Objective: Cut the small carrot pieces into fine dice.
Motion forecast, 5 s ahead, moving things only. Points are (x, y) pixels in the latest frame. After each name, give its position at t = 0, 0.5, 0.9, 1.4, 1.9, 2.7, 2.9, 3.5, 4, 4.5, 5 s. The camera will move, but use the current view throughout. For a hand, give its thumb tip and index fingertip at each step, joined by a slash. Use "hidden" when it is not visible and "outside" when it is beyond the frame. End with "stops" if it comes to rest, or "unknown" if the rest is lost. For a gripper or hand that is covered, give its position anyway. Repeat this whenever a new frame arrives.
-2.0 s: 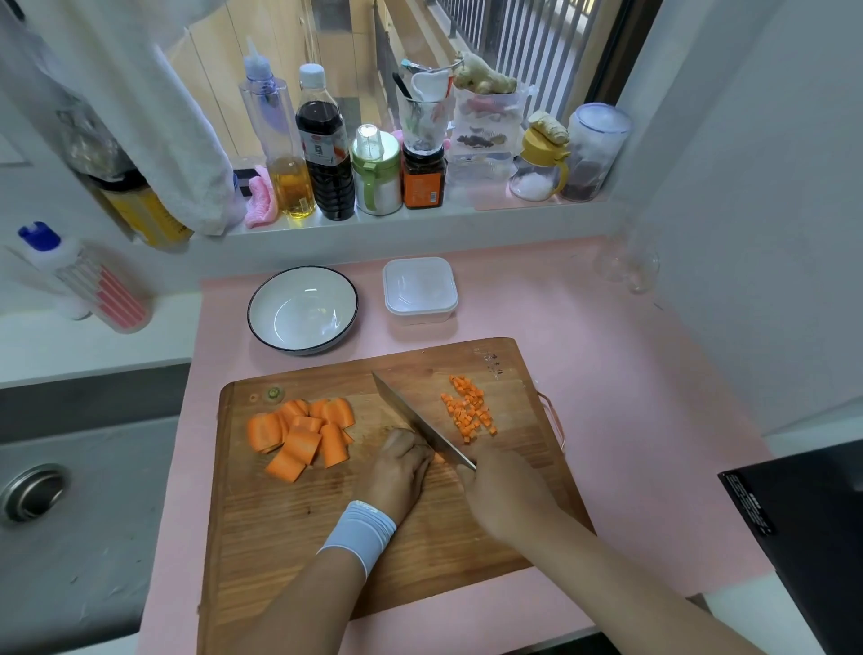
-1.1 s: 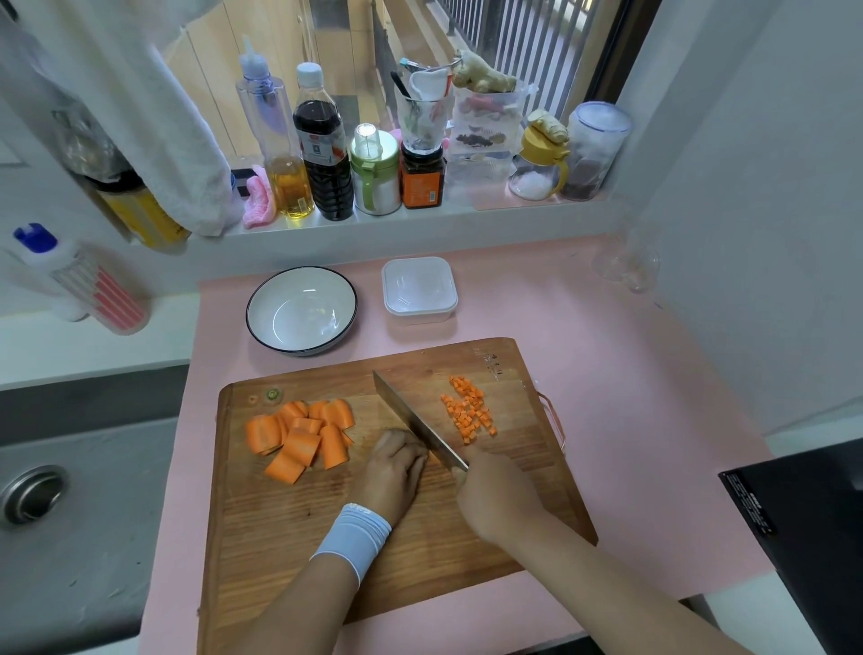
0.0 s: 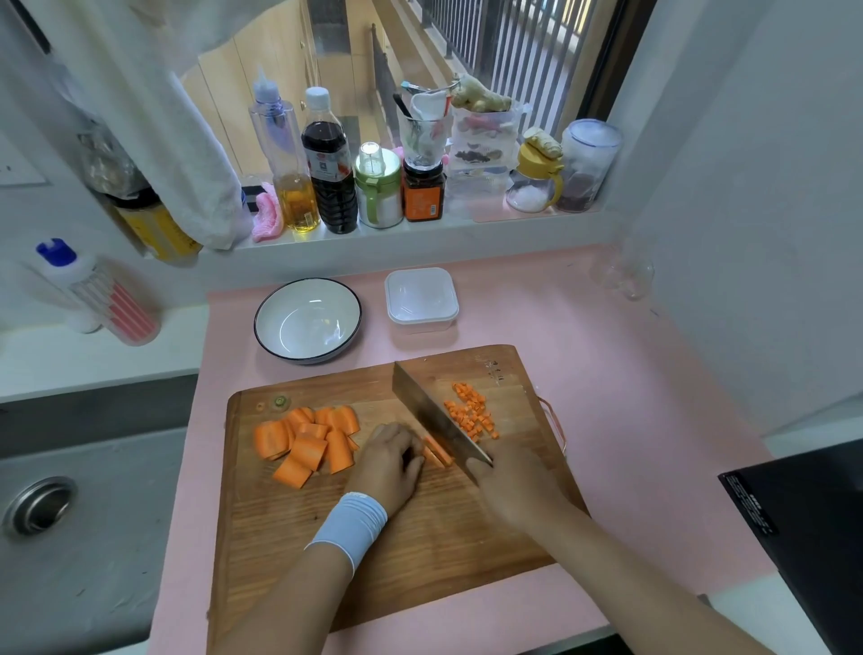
kitchen knife with dark handle: (445, 427) (459, 417) (438, 428) (433, 428) (435, 436) (426, 429) (426, 438) (419, 428) (421, 432) (420, 442) (411, 433)
left hand: (419, 459)/(419, 455) (430, 451)/(430, 435) (423, 466)/(417, 452) (423, 469)/(422, 467) stops
right hand: (469, 455)/(467, 466) (484, 442)/(483, 455) (463, 455)/(466, 466) (458, 456)/(464, 468) (465, 468)/(464, 474) (451, 460)/(454, 472) (454, 469)/(456, 476) (447, 460)/(448, 467) (446, 459)/(449, 472) (451, 482)/(452, 484) (439, 463)/(440, 469)

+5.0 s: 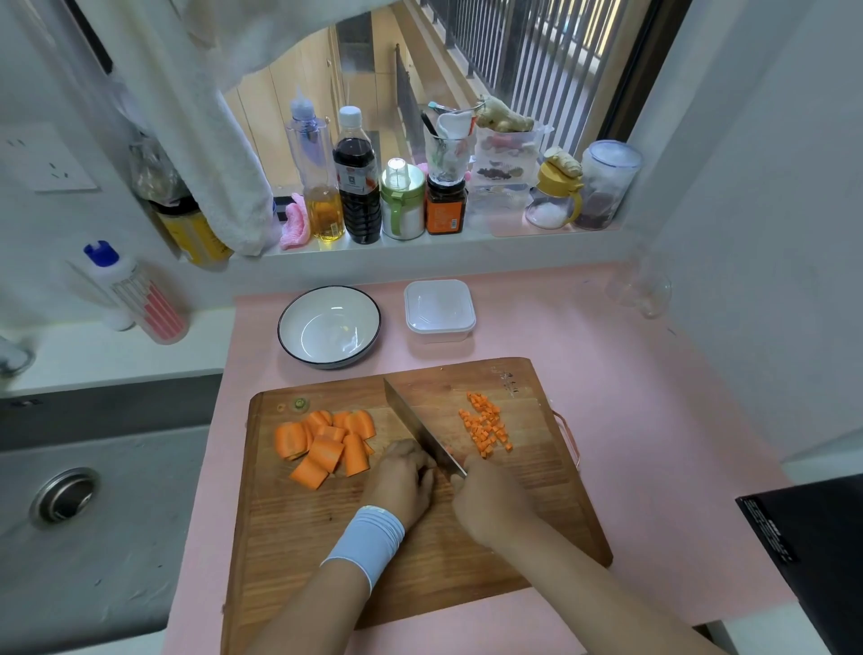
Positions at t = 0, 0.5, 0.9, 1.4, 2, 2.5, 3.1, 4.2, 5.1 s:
kitchen knife with dark handle: (427, 439) (433, 452) (431, 451) (429, 445) (429, 458) (425, 449) (471, 426) (422, 433) (446, 443)
flat carrot slice: (355, 455) (355, 455) (355, 455) (355, 455) (355, 455) (355, 455) (355, 455) (355, 456) (438, 466)
left hand: (427, 470)/(432, 471) (425, 476)/(427, 480) (426, 477)/(429, 479) (422, 479)/(423, 481) (422, 475)/(423, 479) (422, 479)/(422, 481) (443, 452)/(444, 439) (359, 488)/(347, 454) (429, 476)/(439, 473)
right hand: (454, 470)/(454, 477) (459, 484)/(462, 492) (458, 483)/(461, 493) (454, 476)/(454, 487) (458, 494)/(464, 502) (448, 477)/(452, 486) (491, 453)/(487, 463) (444, 455)/(454, 468) (470, 467)/(476, 484)

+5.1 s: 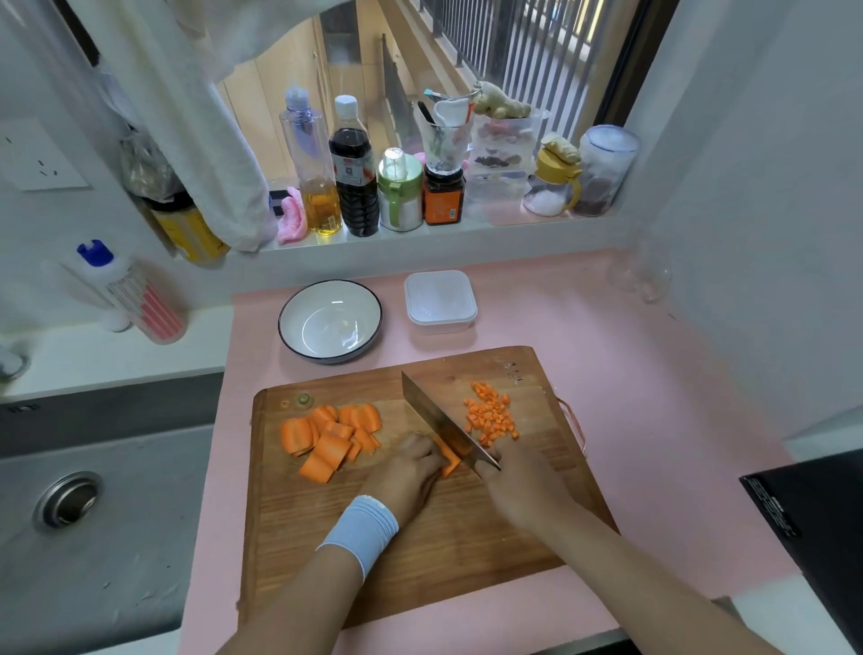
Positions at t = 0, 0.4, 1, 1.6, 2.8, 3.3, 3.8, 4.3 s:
flat carrot slice: (446, 456) (451, 457) (454, 458) (456, 461) (453, 464) (451, 467) (453, 467) (454, 473)

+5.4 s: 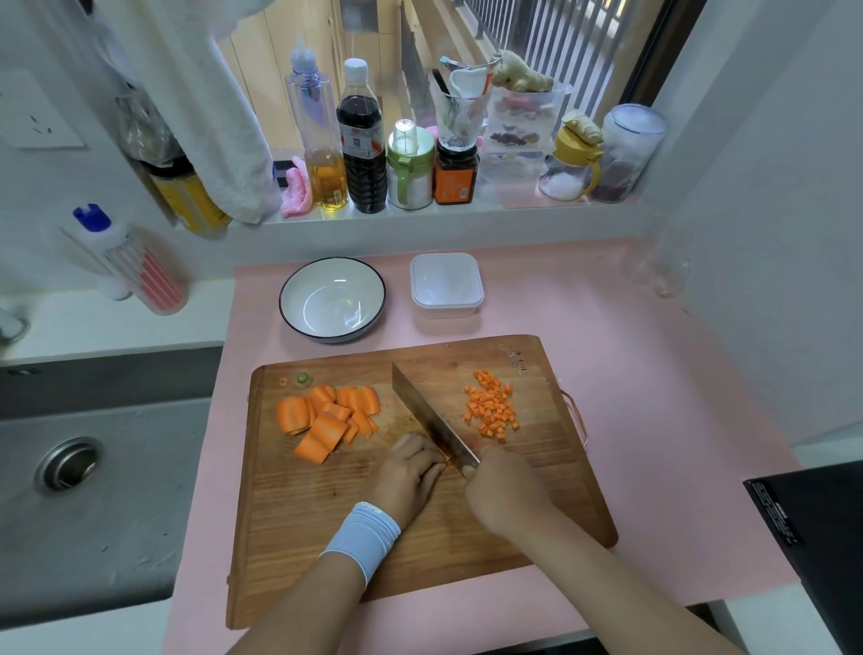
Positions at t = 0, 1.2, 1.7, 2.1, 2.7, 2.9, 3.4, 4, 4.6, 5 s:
kitchen knife with dark handle: (438, 427) (436, 429) (443, 428) (476, 396) (455, 426) (452, 428) (448, 427) (446, 426) (437, 433) (438, 432)
flat carrot slice: (449, 462) (450, 460) (447, 461) (446, 448) (439, 445) stops
left hand: (444, 459)/(443, 462) (443, 459)/(443, 460) (440, 462)/(442, 461) (437, 451)/(458, 424) (434, 467)/(435, 453) (432, 460)/(436, 456) (435, 462)/(438, 459) stops
right hand: (470, 464)/(476, 459) (465, 470)/(470, 475) (472, 460)/(480, 477) (498, 428)/(505, 445) (479, 456)/(487, 465) (478, 462)/(484, 470) (473, 463)/(478, 466) (472, 460)/(478, 461) (473, 478)/(479, 469) (471, 480)/(479, 468)

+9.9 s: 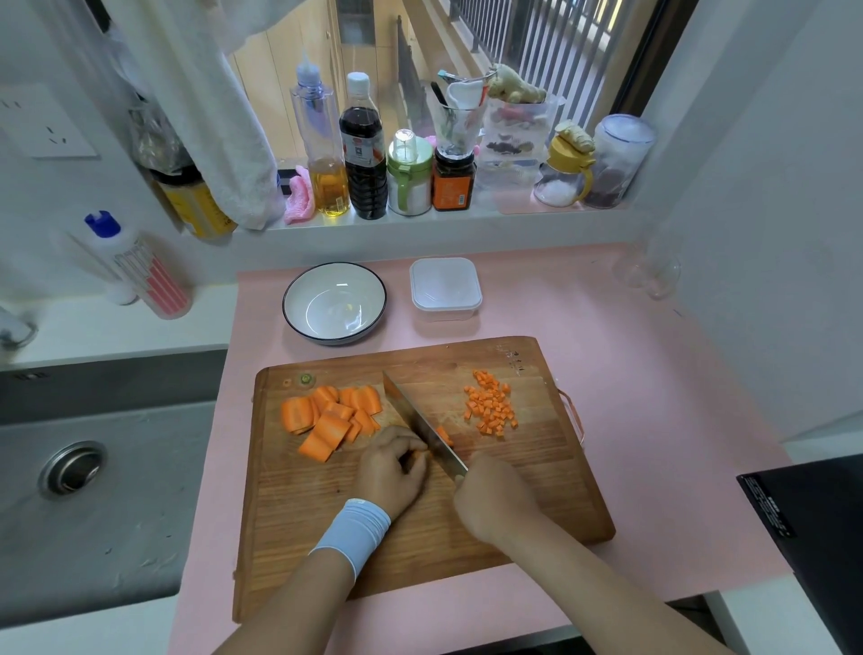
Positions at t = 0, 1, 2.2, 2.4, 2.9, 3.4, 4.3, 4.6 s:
kitchen knife with dark handle: (426, 432) (425, 440) (422, 441) (424, 447) (427, 449) (438, 444) (468, 442) (472, 448)
flat carrot slice: (442, 436) (440, 438) (441, 440) (440, 439) (441, 439) (446, 433) (456, 421) (459, 418)
left hand: (421, 458)/(426, 451) (418, 464)/(420, 470) (415, 470)/(420, 471) (415, 470)/(420, 471) (415, 469)/(420, 469) (416, 462)/(413, 457) (423, 425)/(443, 429) (437, 414)/(463, 412)
right hand: (460, 475)/(463, 476) (459, 481)/(466, 482) (452, 476)/(460, 480) (456, 484)/(465, 490) (462, 493)/(468, 492) (462, 481)/(471, 493) (517, 455)/(505, 439) (521, 453)/(503, 438)

